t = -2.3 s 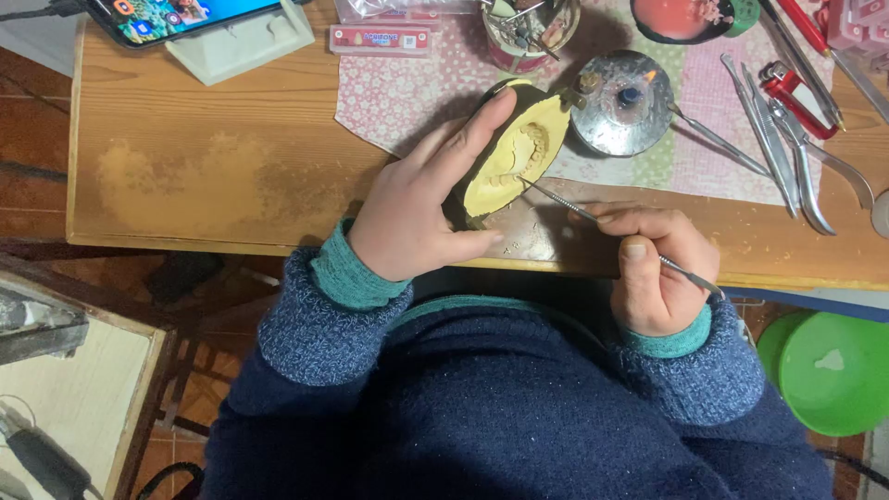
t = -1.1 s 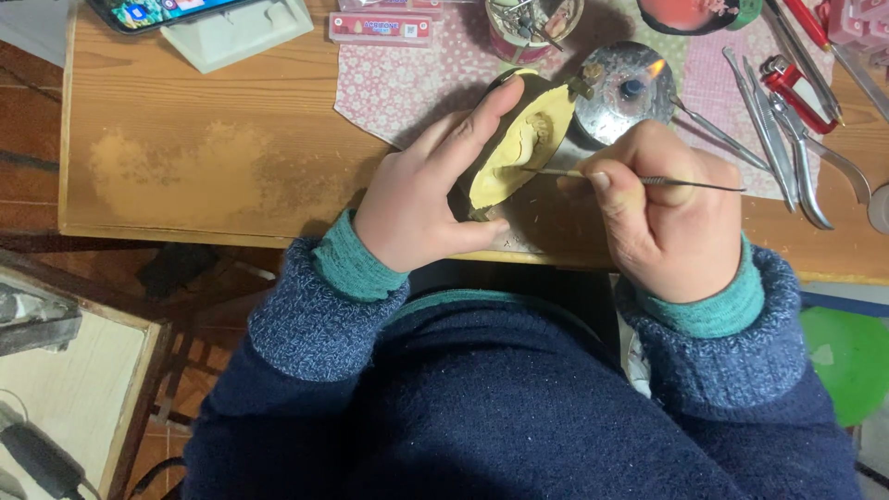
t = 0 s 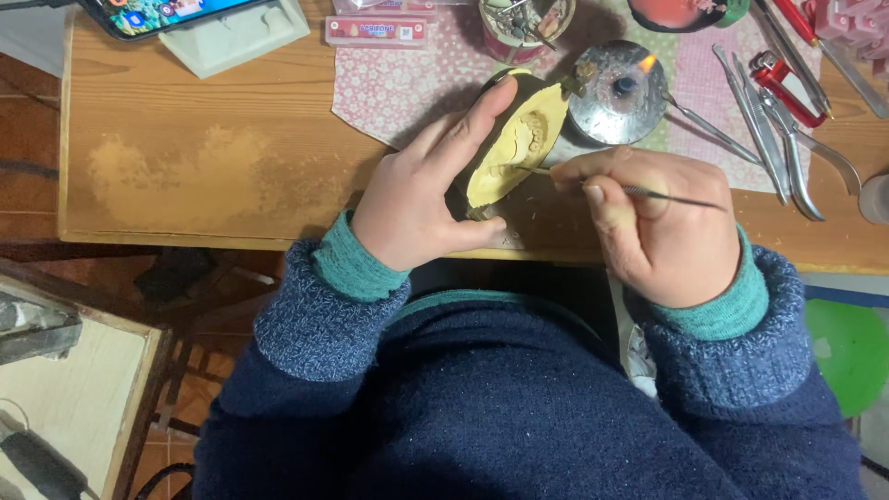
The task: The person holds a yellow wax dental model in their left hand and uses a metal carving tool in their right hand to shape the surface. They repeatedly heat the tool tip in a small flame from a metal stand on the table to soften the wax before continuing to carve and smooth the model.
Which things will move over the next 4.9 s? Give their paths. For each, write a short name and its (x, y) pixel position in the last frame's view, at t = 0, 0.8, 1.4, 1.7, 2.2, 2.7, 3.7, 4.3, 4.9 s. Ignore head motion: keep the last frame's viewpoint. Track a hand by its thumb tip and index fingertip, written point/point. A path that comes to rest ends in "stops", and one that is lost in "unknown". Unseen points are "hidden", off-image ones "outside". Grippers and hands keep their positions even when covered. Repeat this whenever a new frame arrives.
metal carving tool: (621, 189) (632, 211) (628, 206) (629, 205) (635, 188) (590, 248) (738, 188) (749, 127) (750, 130)
left hand: (498, 229)/(499, 87) (488, 224)/(500, 87) (490, 224)/(505, 89) (488, 225)/(509, 91) (486, 227)/(511, 99) (487, 225)/(511, 94) (487, 225)/(488, 75) (501, 227)/(475, 71) (498, 226)/(471, 75)
right hand: (598, 169)/(568, 172) (636, 205)/(609, 197) (630, 202)/(605, 192) (631, 195)/(602, 199) (623, 177)/(602, 184) (586, 250)/(576, 236) (749, 162)/(717, 181) (786, 120)/(741, 133) (794, 129)/(743, 132)

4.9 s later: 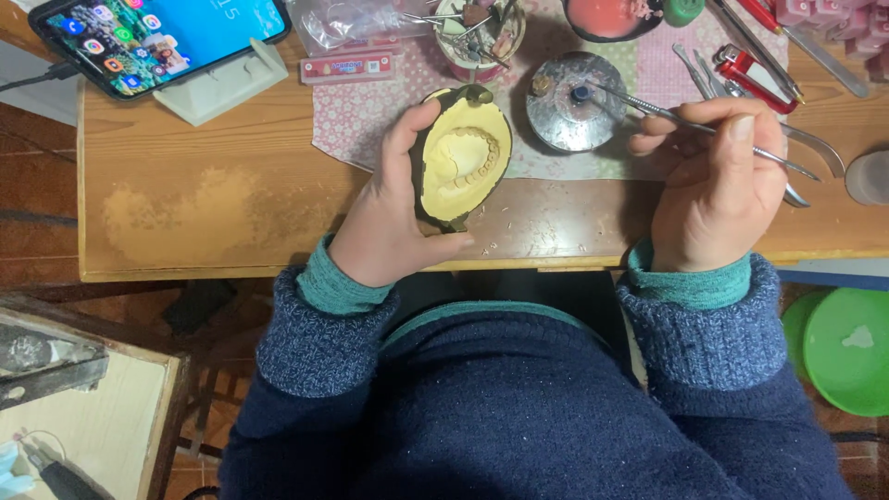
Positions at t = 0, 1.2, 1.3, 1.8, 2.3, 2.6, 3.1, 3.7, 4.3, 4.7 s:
left hand: (473, 241)/(426, 104) (480, 241)/(436, 86) (481, 241)/(438, 90) stops

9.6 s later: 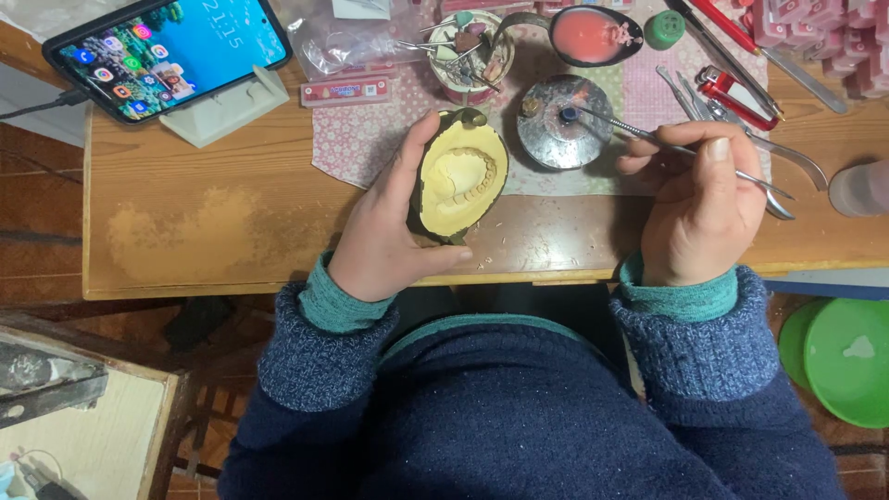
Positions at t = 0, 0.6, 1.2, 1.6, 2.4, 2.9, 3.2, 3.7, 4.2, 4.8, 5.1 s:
metal carving tool: (683, 150) (685, 151) (685, 151) (686, 151) (685, 150) (685, 151) (685, 157) (573, 239) (560, 247) (545, 233) (531, 248)
left hand: (467, 258)/(429, 114) (468, 257)/(431, 115) (467, 257)/(430, 115) (468, 256)/(428, 114) (469, 257)/(429, 113) (469, 255)/(429, 114) (464, 255)/(427, 116) (468, 257)/(424, 119) (470, 253)/(417, 130) stops
right hand: (722, 145)/(675, 145) (724, 146)/(676, 144) (721, 147)/(678, 146) (722, 146)/(679, 145) (721, 146)/(678, 144) (722, 147)/(678, 146) (740, 157)/(684, 152) (588, 241)/(574, 236) (569, 246)/(562, 240) (504, 216)/(527, 220) (488, 224)/(505, 225)

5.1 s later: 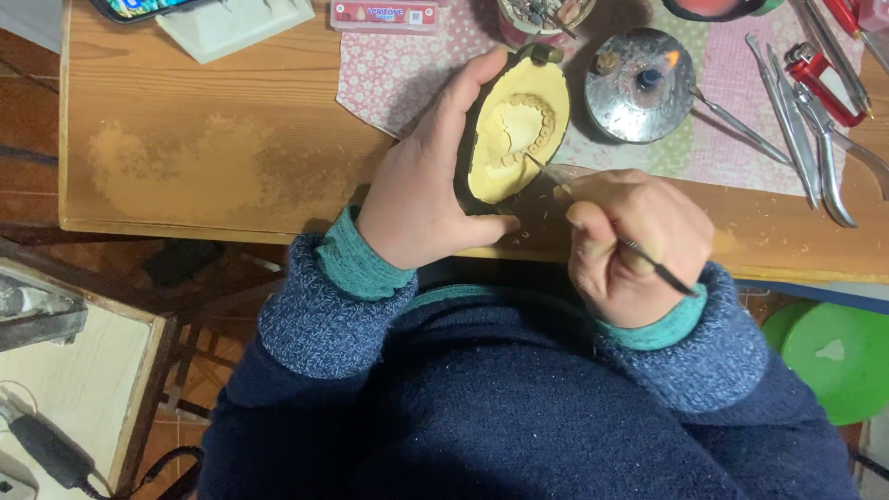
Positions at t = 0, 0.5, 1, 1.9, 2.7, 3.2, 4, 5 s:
metal carving tool: (611, 229) (622, 227) (642, 189) (654, 211) (790, 127) (787, 131) (784, 132) (786, 141)
left hand: (515, 222)/(484, 64) (514, 221)/(488, 65) (515, 222)/(485, 62) (507, 228)/(503, 65) (510, 235)/(494, 55) (488, 209)/(487, 55) (497, 204)/(490, 47) (497, 205)/(487, 45)
right hand: (566, 195)/(578, 198) (613, 209)/(576, 191) (610, 158)/(591, 162) (648, 211)/(604, 189) (830, 128)/(774, 135) (830, 137)/(773, 120) (833, 137)/(773, 124) (831, 135)/(770, 127)

